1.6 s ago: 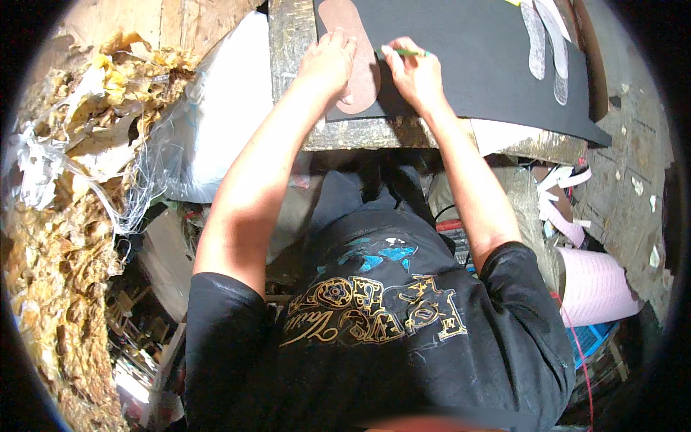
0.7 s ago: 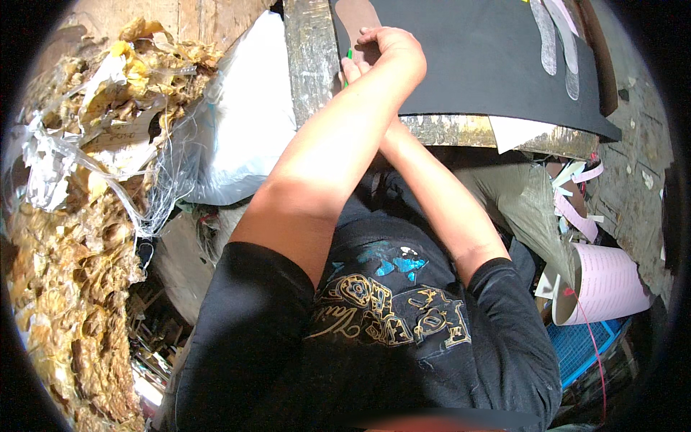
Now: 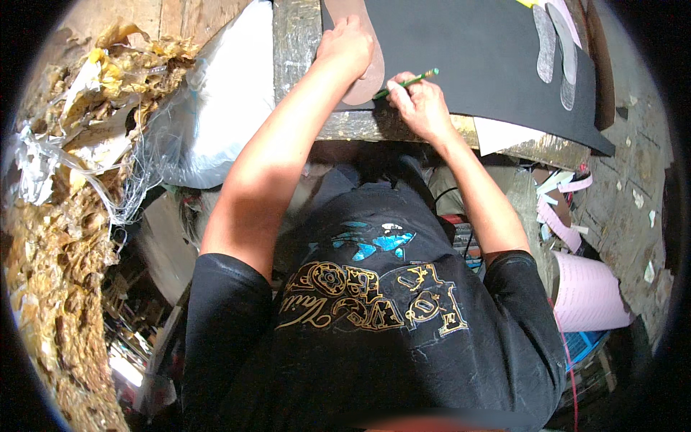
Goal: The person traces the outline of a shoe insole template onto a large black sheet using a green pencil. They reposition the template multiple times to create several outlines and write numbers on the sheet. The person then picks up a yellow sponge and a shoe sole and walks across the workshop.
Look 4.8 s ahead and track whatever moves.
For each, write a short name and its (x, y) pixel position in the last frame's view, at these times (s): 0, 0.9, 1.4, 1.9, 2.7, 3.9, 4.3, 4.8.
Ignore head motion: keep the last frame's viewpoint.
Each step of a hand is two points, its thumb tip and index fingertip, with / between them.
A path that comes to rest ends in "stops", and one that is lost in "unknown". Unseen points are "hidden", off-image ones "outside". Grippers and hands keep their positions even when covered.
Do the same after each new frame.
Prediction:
brown insole template: (362, 39) (436, 87) (409, 34) (409, 37) (414, 47) (444, 48) stops
green pencil: (407, 83) (441, 10) (406, 84) outside hidden (361, 39) (364, 1) outside
left hand: (355, 70)/(358, 41) (422, 109)/(414, 92) (361, 97)/(358, 87) (408, 103)/(384, 87) (404, 109)/(380, 92) (414, 81)/(405, 48) (407, 68)/(399, 33) (389, 81)/(400, 32)
right hand: (390, 85)/(393, 88) (432, 35)/(436, 37) (414, 96)/(411, 82) (407, 3)/outside (403, 10)/outside (364, 56)/(369, 53) outside outside

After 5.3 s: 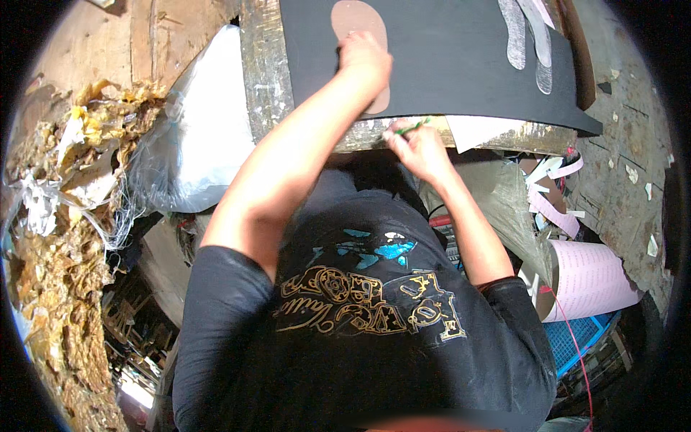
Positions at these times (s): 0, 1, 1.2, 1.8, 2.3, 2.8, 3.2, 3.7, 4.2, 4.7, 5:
brown insole template: (365, 45) (365, 45) (365, 45) (365, 45) (415, 62) (504, 90) (482, 37) (427, 55) (423, 54) (416, 38) (416, 38)
green pencil: (408, 130) (355, 110) (369, 134) (411, 59) (436, 22) outside (422, 71) outside (410, 2) (409, 1) (395, 29)
left hand: (370, 80)/(370, 45) (382, 42)/(382, 40) (380, 44)/(378, 43) (368, 62)/(364, 44) (382, 77)/(355, 68) (451, 110)/(438, 89) (363, 100)/(357, 88) (412, 113)/(388, 94) (409, 114)/(384, 95) (405, 80)/(396, 66) (405, 92)/(410, 58)
right hand: (389, 128)/(391, 124) (349, 90)/(354, 84) (359, 122)/(364, 116) (394, 66)/(400, 71) (421, 18)/(412, 28) (462, 20)/(464, 15) (441, 75)/(434, 66) (404, 14)/(405, 0) (404, 17)/(401, 1) (403, 12)/(401, 0) (378, 7)/(388, 23)

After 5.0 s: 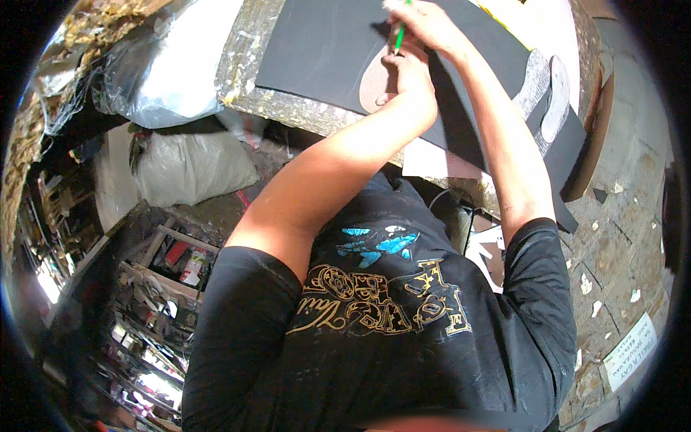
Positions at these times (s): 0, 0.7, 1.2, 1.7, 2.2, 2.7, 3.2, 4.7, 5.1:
brown insole template: (384, 67) (384, 67) (384, 67) (384, 67) (384, 67) (384, 67) (384, 67) (504, 52) (438, 79)
green pencil: (402, 30) (367, 21) outside (457, 21) (391, 141) (378, 63) (352, 133) (536, 62) (459, 45)
left hand: (382, 95)/(406, 66) (399, 91)/(404, 63) (400, 74)/(404, 47) (387, 70)/(411, 43) (398, 78)/(415, 55) (406, 75)/(416, 62) (412, 76)/(418, 66) (393, 75)/(396, 64) (407, 135)/(401, 103)
right hand: (395, 3)/(399, 23) (364, 36)/(373, 35) outside (437, 15)/(444, 17) (378, 128)/(382, 129) (381, 56)/(391, 50) (357, 109)/(360, 104) (508, 80)/(510, 66) (454, 69)/(463, 57)

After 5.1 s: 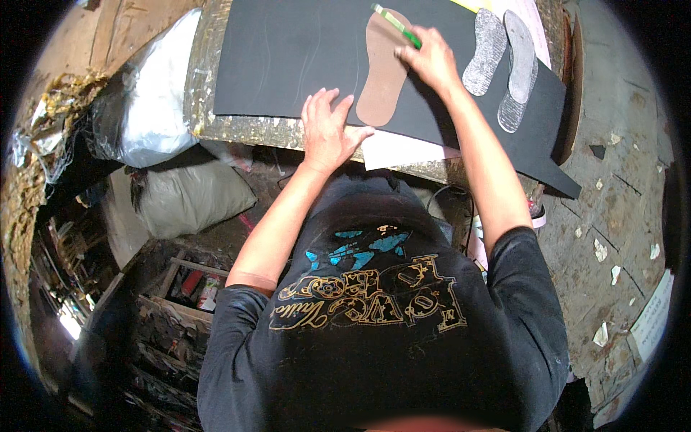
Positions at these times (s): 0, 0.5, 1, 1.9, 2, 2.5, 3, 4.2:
brown insole template: (385, 67) (381, 66) (382, 66) (371, 76) stops
green pencil: (399, 28) (401, 14) (400, 17) (326, 23) (348, 41) (351, 29) (380, 2) (370, 75)
left hand: (366, 130)/(350, 100) (371, 127)/(354, 99) (368, 126)/(352, 101) (387, 103)/(400, 78) (381, 106)/(403, 83) (393, 89)/(391, 66) (390, 79)/(391, 47) (393, 87)/(399, 66)
right hand: (400, 52)/(408, 38) (393, 30)/(403, 12) (398, 27)/(404, 18) (334, 43)/(343, 47) (339, 60)/(345, 60) (354, 44)/(359, 40) outside/(387, 1) (369, 90)/(374, 79)

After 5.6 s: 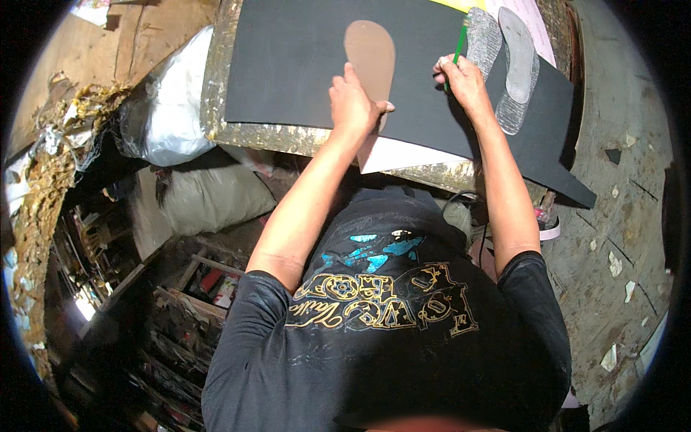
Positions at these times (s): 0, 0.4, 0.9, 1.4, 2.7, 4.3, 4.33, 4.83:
brown insole template: (370, 86) (437, 136) (531, 199) (526, 209) (418, 81) (419, 74) stops
green pencil: (459, 50) (468, 75) (587, 217) (576, 231) (427, 22) (436, 31) (438, 28) (379, 61)
dark grey patterned insole: (512, 108) (512, 108) (515, 103) (515, 62) stops
plain light grey insole: (518, 54) (518, 54) (521, 54) (523, 28) stops
left hand: (388, 104)/(357, 74) (415, 144)/(414, 132) (508, 133)/(503, 84) (484, 93)/(472, 57) (407, 141)/(387, 111) (413, 111)/(407, 90) (418, 103)/(414, 83) (415, 120)/(427, 95)
right hand: (438, 56)/(437, 64) (462, 92)/(466, 101) (566, 215)/(567, 215) (554, 230)/(554, 234) (421, 36)/(428, 23) (425, 33)/(427, 23) (426, 29)/(428, 22) (376, 80)/(382, 76)

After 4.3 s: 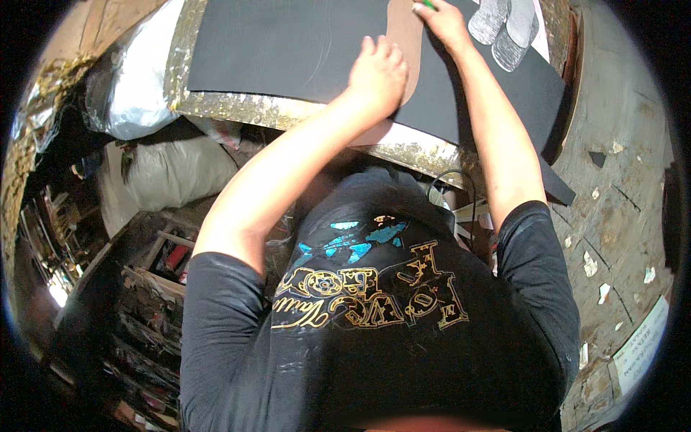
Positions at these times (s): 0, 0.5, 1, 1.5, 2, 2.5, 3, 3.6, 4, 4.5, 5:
brown insole template: (406, 49) (406, 49) (406, 49) (406, 49) (406, 49) (406, 49) (406, 49) (406, 49) (396, 55) outside (396, 70)
green pencil: (429, 4) (359, 31) outside (429, 7) (390, 136) (382, 61) (394, 134) (447, 13) (434, 10) (476, 1) (429, 130)
large black sheet: (369, 30) (369, 30) (369, 30) (369, 30) (369, 30) (369, 30) (369, 30) (369, 30) (358, 35) (341, 45) (335, 43)
left hand: (396, 78)/(394, 57) (392, 96)/(407, 72) (401, 80)/(402, 53) (391, 74)/(401, 50) (390, 72)/(395, 59) (411, 75)/(418, 60) (396, 74)/(406, 56) (288, 46)/(270, 25) (212, 58)/(206, 62) (172, 83)/(158, 83) (202, 83)/(199, 60)
right hand: (415, 4)/outside (353, 50)/(360, 47) outside (436, 3)/(436, 3) (381, 136)/(382, 141) (374, 62)/(381, 54) (380, 122)/(384, 113) (431, 26)/(444, 32) (404, 29)/(437, 30) (458, 29)/(457, 3) (450, 130)/(435, 101)

